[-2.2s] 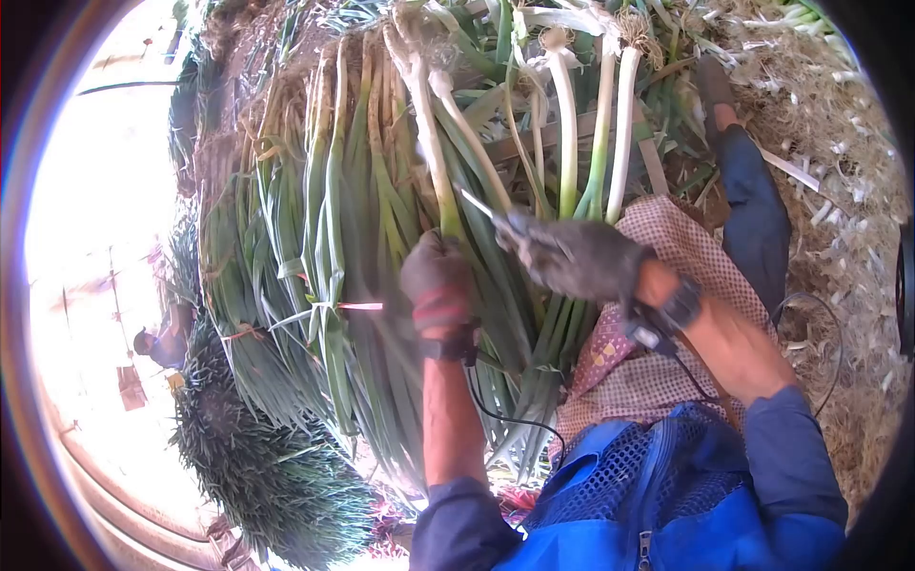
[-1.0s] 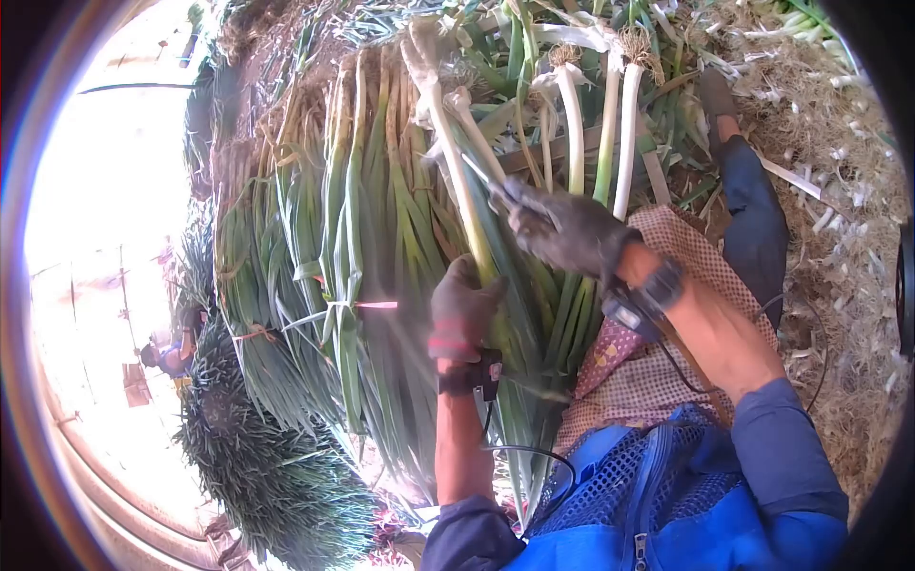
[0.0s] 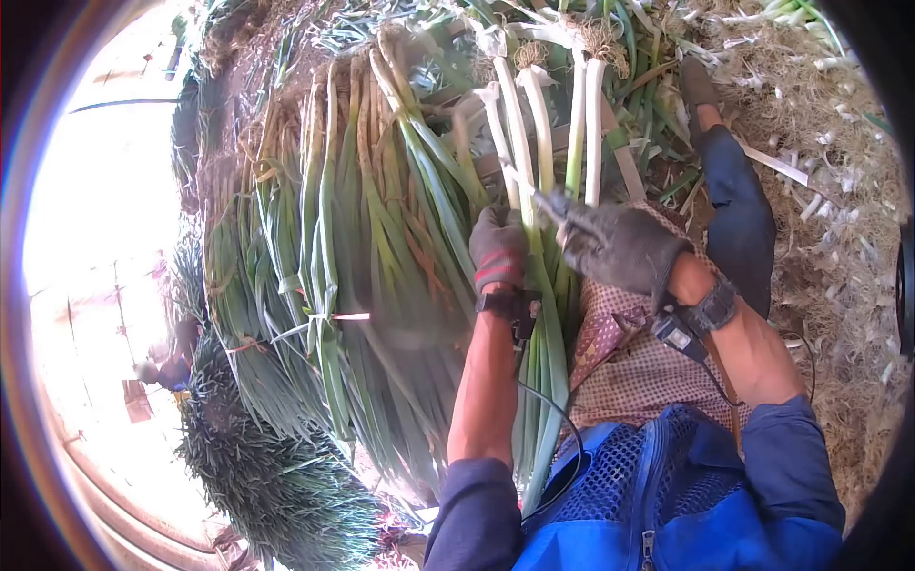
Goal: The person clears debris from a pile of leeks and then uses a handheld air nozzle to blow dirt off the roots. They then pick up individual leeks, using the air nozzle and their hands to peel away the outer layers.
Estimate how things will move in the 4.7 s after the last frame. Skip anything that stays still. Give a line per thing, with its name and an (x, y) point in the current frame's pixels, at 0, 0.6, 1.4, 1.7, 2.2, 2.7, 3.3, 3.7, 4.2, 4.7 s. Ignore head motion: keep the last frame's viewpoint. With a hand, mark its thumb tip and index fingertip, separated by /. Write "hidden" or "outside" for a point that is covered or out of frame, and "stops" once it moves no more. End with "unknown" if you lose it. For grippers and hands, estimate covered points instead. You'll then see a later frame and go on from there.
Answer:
metal air nozzle gun: (545, 204) (521, 140) (512, 212) (509, 218) (445, 136) (495, 170) (507, 245) (473, 157) (507, 194) (487, 166)
slender curved leek: (512, 190) (515, 188) (490, 148) stops
leek with straight white stalk: (425, 157) (425, 157) (427, 168) (443, 188) (451, 185) (479, 195) (463, 202) stops
thin leek: hidden hidden hidden hidden hidden (455, 176) (437, 193) (439, 195) hidden hidden
left hand: (509, 209)/(503, 209) (526, 217)/(520, 218) (454, 219)/(433, 205) (458, 226)/(453, 224) (473, 221)/(452, 224) (489, 247)/(482, 244) (459, 239)/(463, 238) (455, 226)/(463, 238) (390, 128)/(378, 136) (495, 254)/(472, 246)
right hand: (572, 249)/(551, 192) (535, 178)/(527, 135) (536, 251)/(522, 203) (527, 266)/(509, 223) (460, 164)/(451, 130) (515, 207)/(505, 163) (534, 280)/(517, 234) (491, 185)/(482, 153) (520, 225)/(512, 190) (507, 202)/(495, 162)

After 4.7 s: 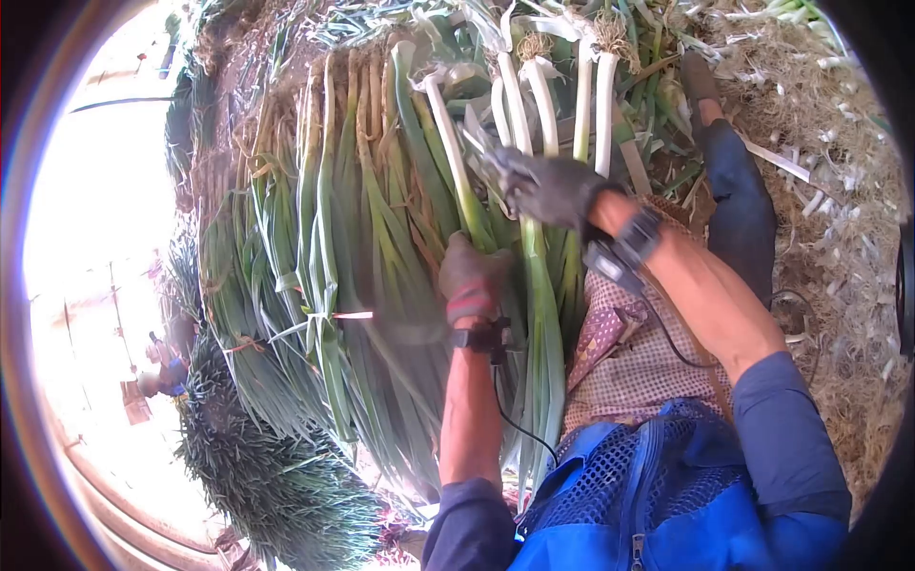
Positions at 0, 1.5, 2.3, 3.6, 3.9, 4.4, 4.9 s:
metal air nozzle gun: (492, 158) (485, 190) (489, 161) (548, 185) (557, 193) stops
leek with straight white stalk: (466, 200) (496, 152) (496, 152) (496, 152) (496, 152) (510, 175) (487, 166)
thin leek: hidden (451, 176) (468, 200) (537, 204) stops
long blue-green leek leaf: (415, 136) (412, 119) (428, 133) (428, 133) (417, 130) (340, 99) (340, 99)
pale green leek peel: hidden hidden hidden (484, 158) (464, 144) (409, 99) (409, 99)
left hand: (499, 249)/(475, 241) (481, 209)/(457, 208) (489, 254)/(481, 245) (508, 207)/(485, 210) (484, 189)/(478, 199) (525, 177)/(518, 192) (501, 170)/(485, 156)
right hand: (513, 196)/(499, 155) (510, 218)/(489, 173) (512, 206)/(500, 156) (576, 225)/(560, 178) (585, 235)/(567, 183) stops

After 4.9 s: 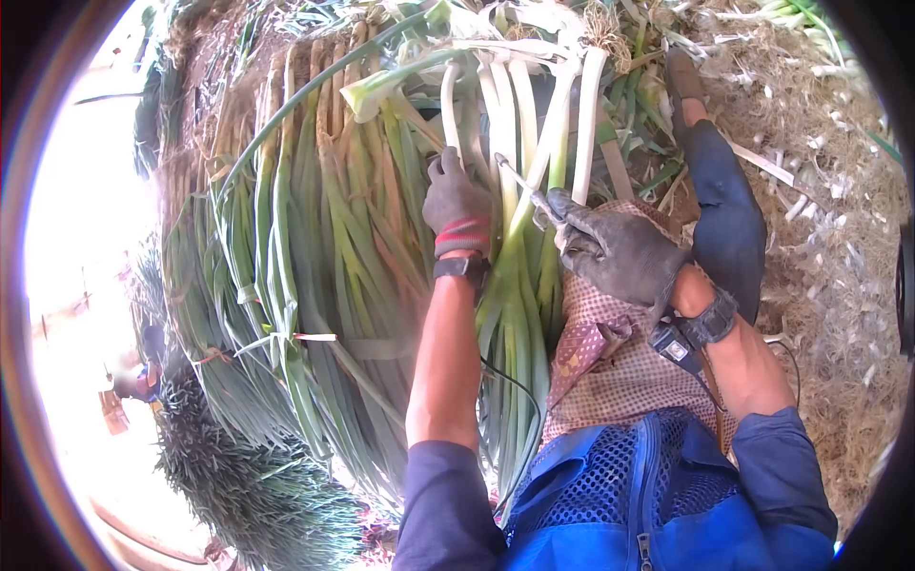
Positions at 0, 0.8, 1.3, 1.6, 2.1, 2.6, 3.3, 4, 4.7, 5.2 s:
metal air nozzle gun: (542, 204) (540, 204) (531, 213) (524, 191) (468, 204) (473, 205) (421, 125) (419, 114) (435, 166) (415, 233)
leek with straight white stalk: (459, 171) (475, 203) (468, 177) (480, 185) (465, 181) stops
thin pale leek: hidden hidden hidden (405, 152) (395, 137) (415, 160) (413, 154) (422, 156) (446, 144) (400, 198)
pale green leek peel: (369, 94) (424, 46) hidden hidden hidden hidden hidden hidden hidden hidden
left hand: (473, 172)/(455, 156) (382, 44)/(387, 53) (465, 174)/(471, 178) (476, 159)/(497, 164) (423, 166)/(399, 165) (439, 216)/(435, 213) (400, 170)/(392, 161) (451, 199)/(424, 192) (484, 244)/(469, 237) (359, 263)/(354, 255)
right hand: (571, 250)/(551, 195) (575, 260)/(556, 198) (560, 261)/(543, 206) (551, 246)/(538, 183) (506, 255)/(484, 194) (511, 249)/(492, 192) (442, 155)/(430, 129) (437, 140)/(424, 103) (454, 209)/(444, 159) (437, 285)/(416, 234)

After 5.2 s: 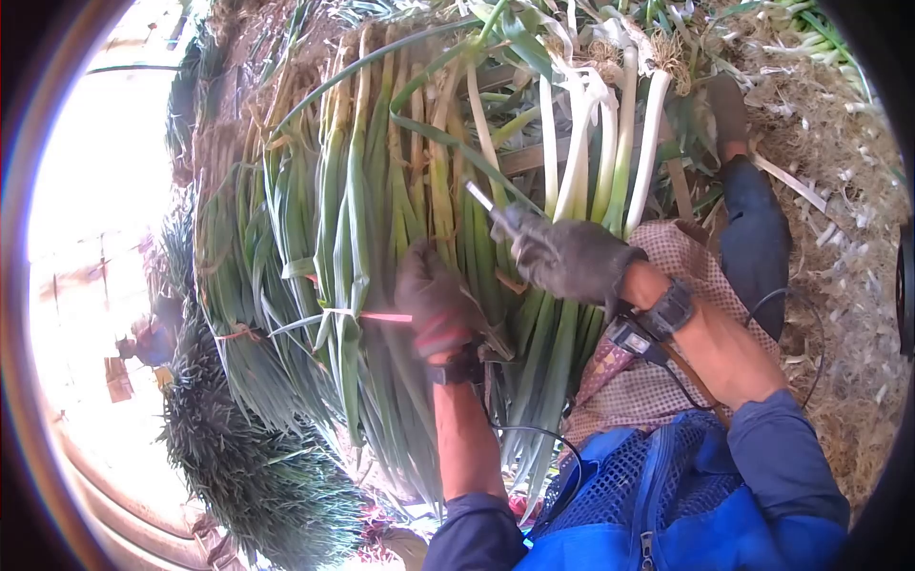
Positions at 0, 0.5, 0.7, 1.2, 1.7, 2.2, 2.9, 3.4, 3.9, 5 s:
metal air nozzle gun: (502, 220) (480, 103) (501, 154) (515, 250) (502, 166) (550, 229) (503, 107) (561, 160) (550, 186) (556, 219)
thick leek with loose skin: (442, 200) (448, 192) (460, 194) (473, 207) (474, 206) (509, 211) (525, 213) (547, 235) (574, 260) (551, 200)
bunch of loose leek leaves: hidden hidden hidden hidden hidden hidden hidden (485, 199) (485, 199) (443, 124)
left hand: (434, 245)/(428, 238) (459, 235)/(440, 223) (469, 236)/(444, 223) (481, 236)/(459, 229) (486, 246)/(458, 248) (533, 239)/(504, 245) (531, 236)/(529, 243) (569, 273)/(541, 271) (598, 290)/(566, 288) (404, 98)/(412, 91)
right hand: (520, 273)/(501, 222) (489, 130)/(486, 92) (518, 190)/(507, 156) (538, 287)/(519, 240) (521, 202)/(508, 162) (576, 283)/(559, 232) (516, 139)/(509, 101) (577, 204)/(568, 153) (566, 221)/(554, 159) (584, 269)/(570, 222)

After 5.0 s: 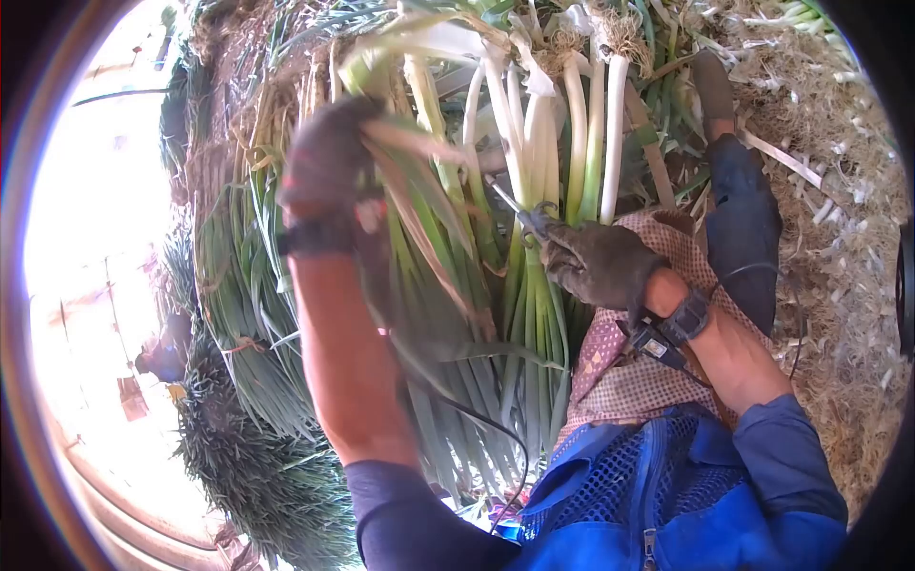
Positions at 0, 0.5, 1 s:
metal air nozzle gun: (526, 218) (516, 226) (483, 196)
thick leek with loose skin: (522, 200) (522, 200) (502, 174)
bunch of loose leek leaves: (400, 140) (562, 48) (562, 48)
left hand: (366, 116)/(374, 107) (428, 171)/(427, 166) (508, 212)/(506, 206)
right hand: (557, 267)/(542, 220) (544, 274)/(530, 216) (506, 237)/(491, 187)

